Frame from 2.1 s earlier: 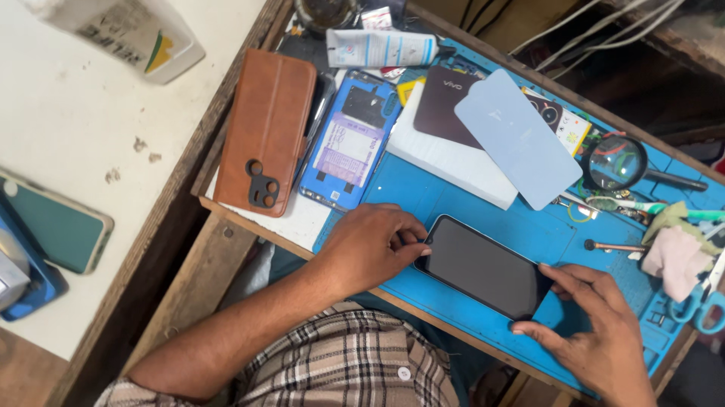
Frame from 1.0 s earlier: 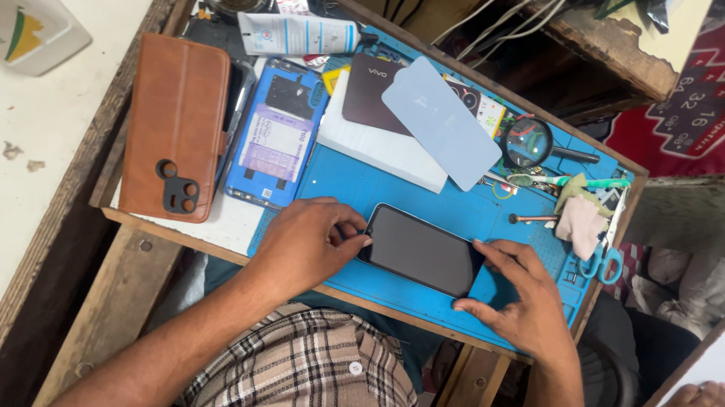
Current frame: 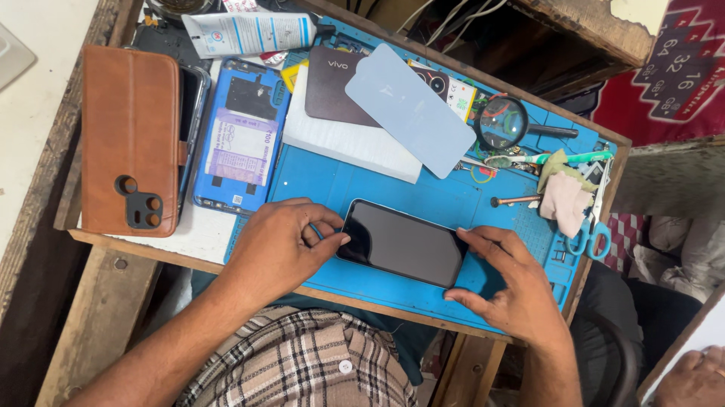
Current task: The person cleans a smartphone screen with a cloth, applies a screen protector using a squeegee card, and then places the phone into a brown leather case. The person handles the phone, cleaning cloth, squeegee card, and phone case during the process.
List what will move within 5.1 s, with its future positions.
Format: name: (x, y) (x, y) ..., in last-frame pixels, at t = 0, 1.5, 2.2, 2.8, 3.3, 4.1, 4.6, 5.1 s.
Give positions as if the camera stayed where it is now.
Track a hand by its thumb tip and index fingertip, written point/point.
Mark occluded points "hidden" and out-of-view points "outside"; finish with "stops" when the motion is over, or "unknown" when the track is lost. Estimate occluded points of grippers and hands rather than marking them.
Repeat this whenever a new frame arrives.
black-screen smartphone: (402, 243) (417, 250) stops
left hand: (340, 242)/(338, 229) (345, 271)/(350, 234) (325, 320)/(333, 269) (341, 306)/(367, 225) (350, 276)/(392, 187) (358, 280)/(376, 175) (364, 279)/(390, 183) (371, 275)/(404, 203)
right hand: (443, 300)/(462, 234) (476, 304)/(506, 260) (390, 324)/(405, 266) (350, 315)/(362, 240) (350, 314)/(370, 235) (361, 303)/(386, 212) (409, 280)/(393, 245) (461, 302)/(438, 248)

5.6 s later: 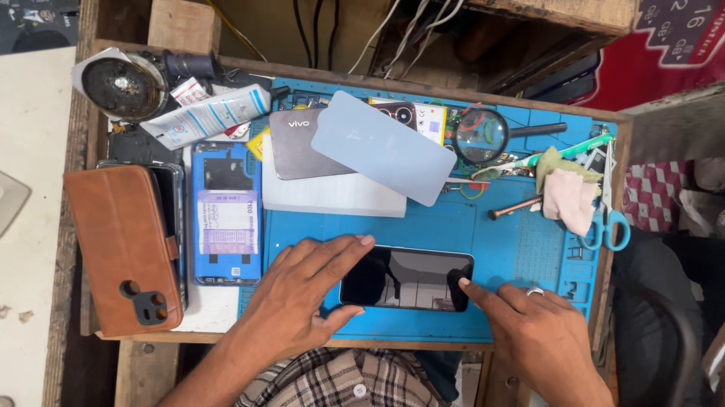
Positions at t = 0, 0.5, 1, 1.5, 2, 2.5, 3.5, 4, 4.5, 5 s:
pink cloth: (570, 200) (570, 200) (570, 200) (570, 200) (570, 200) (570, 200) (570, 200) (570, 200) (565, 187) (463, 304)
olive green cloth: (558, 165) (558, 165) (558, 165) (558, 165) (558, 165) (558, 165) (558, 165) (558, 165) (558, 165) (453, 254)
left hand: (359, 314)/(366, 236) (360, 314)/(361, 236) (362, 314)/(364, 241) (360, 313)/(365, 256) (362, 313)/(364, 255) (365, 310)/(364, 251) (371, 313)/(360, 241) (361, 312)/(368, 242) (355, 316)/(359, 247) (346, 323)/(347, 246)
right hand: (492, 312)/(463, 275) (485, 300)/(480, 281) (478, 297)/(464, 277) (476, 290)/(465, 273) (480, 284)/(470, 267) (494, 276)/(492, 267) (494, 278)/(483, 263) (496, 280)/(499, 268) (558, 214)/(571, 197) (459, 309)/(469, 312)

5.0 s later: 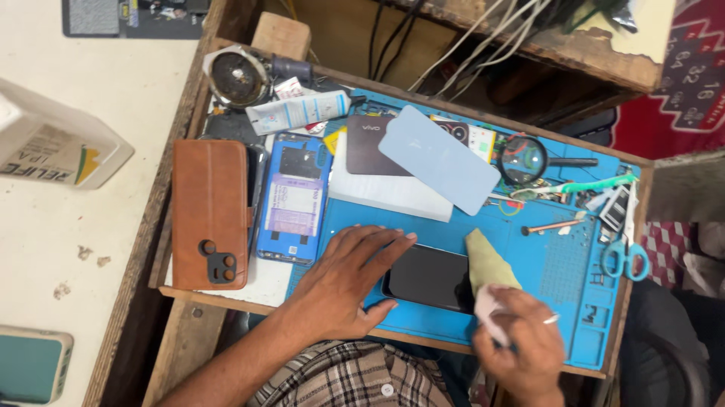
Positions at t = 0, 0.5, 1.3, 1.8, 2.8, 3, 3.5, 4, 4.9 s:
pink cloth: (494, 313) (423, 287) (411, 291) (402, 297) (472, 317) (428, 307) (485, 332) (448, 325) (476, 323)
olive green cloth: (488, 266) (454, 243) (437, 244) (441, 249) (517, 281) (475, 271) (526, 295) (488, 281) (502, 291)
left hand: (391, 309)/(408, 235) (393, 310)/(406, 239) (392, 314)/(401, 237) (386, 308)/(407, 238) (395, 305)/(409, 241) (392, 305)/(410, 240) (397, 303)/(412, 234) (400, 305)/(416, 239) (396, 307)/(411, 250)
right hand: (491, 316)/(502, 318) (402, 326)/(425, 260) (400, 331)/(410, 263) (391, 334)/(412, 270) (440, 340)/(483, 290) (395, 347)/(437, 288) (451, 358)/(494, 312) (440, 341)/(456, 306) (487, 328)/(475, 313)

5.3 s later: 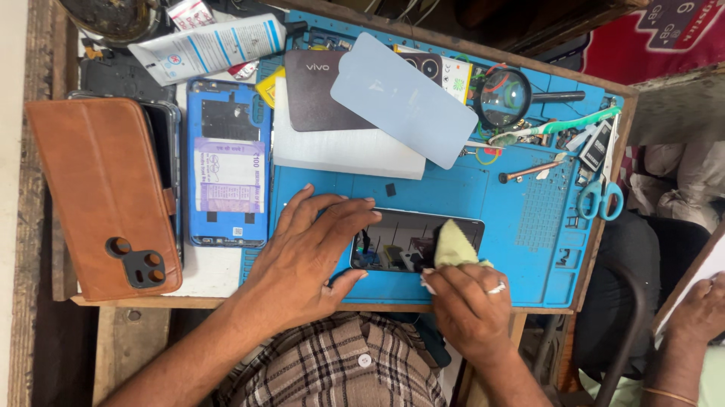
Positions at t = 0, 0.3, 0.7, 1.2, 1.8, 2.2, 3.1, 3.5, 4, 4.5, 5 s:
black-screen smartphone: (416, 242) (411, 242) (408, 249) (409, 248) (412, 248) (416, 245) (418, 242) (421, 241) (416, 245) (411, 256) (419, 245)
pink cloth: (429, 280) (370, 282) (343, 259) (360, 273) (343, 280) (355, 259) (546, 261) (475, 262) (417, 275) (388, 274) (357, 255)
olive green cloth: (455, 246) (403, 238) (388, 208) (409, 223) (383, 234) (396, 226) (514, 244) (496, 241) (448, 233) (425, 226) (393, 210)
left hand: (359, 279)/(371, 215) (351, 280)/(369, 213) (342, 282)/(361, 210) (346, 287)/(364, 211) (344, 282)/(356, 200) (354, 282)/(359, 202) (361, 278)/(365, 203) (364, 276)/(370, 203) (361, 284)/(374, 211) (357, 288)/(375, 215) (353, 277)/(367, 207)
right hand: (438, 281)/(429, 271) (389, 274)/(376, 264) (366, 254)/(354, 234) (365, 307)/(376, 255) (336, 329)/(352, 262) (337, 318)/(362, 248) (528, 273)/(537, 264) (468, 285)/(470, 268) (431, 284)/(430, 271) (416, 282)/(414, 269) (369, 271)/(362, 255)

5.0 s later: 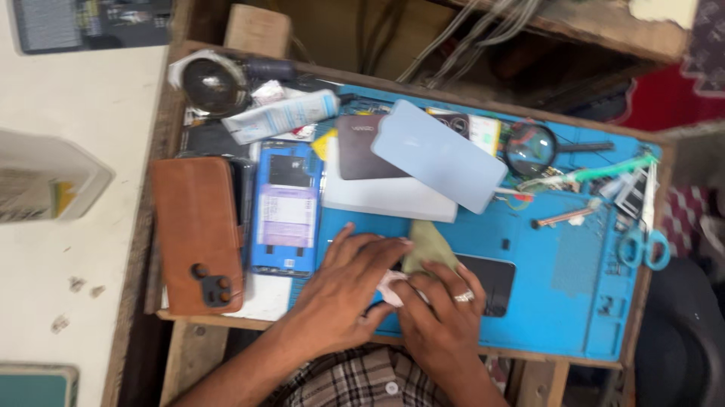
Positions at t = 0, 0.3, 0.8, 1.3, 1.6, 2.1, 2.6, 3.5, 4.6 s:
black-screen smartphone: (453, 282) (452, 278) (458, 278) (464, 275) (463, 273) (447, 281) (431, 283) (435, 285) (438, 284)
pink cloth: (392, 287) (461, 261) (684, 351) (615, 284) (621, 289) stops
olive green cloth: (429, 248) (502, 239) (560, 270) (560, 270) (572, 266) (568, 250) stops
left hand: (389, 310)/(404, 243) (399, 308)/(406, 239) (413, 313)/(417, 245) (452, 321)/(480, 247) (445, 315)/(478, 252) (442, 325)/(467, 258) (473, 324)/(479, 256) (475, 327)/(481, 256) (471, 322)/(486, 259)
right hand: (406, 306)/(399, 290) (457, 279)/(459, 261) (661, 339)/(688, 350) (554, 297)/(584, 282) (571, 285)/(573, 277) (485, 329)/(526, 261) (479, 322)/(500, 258) stops

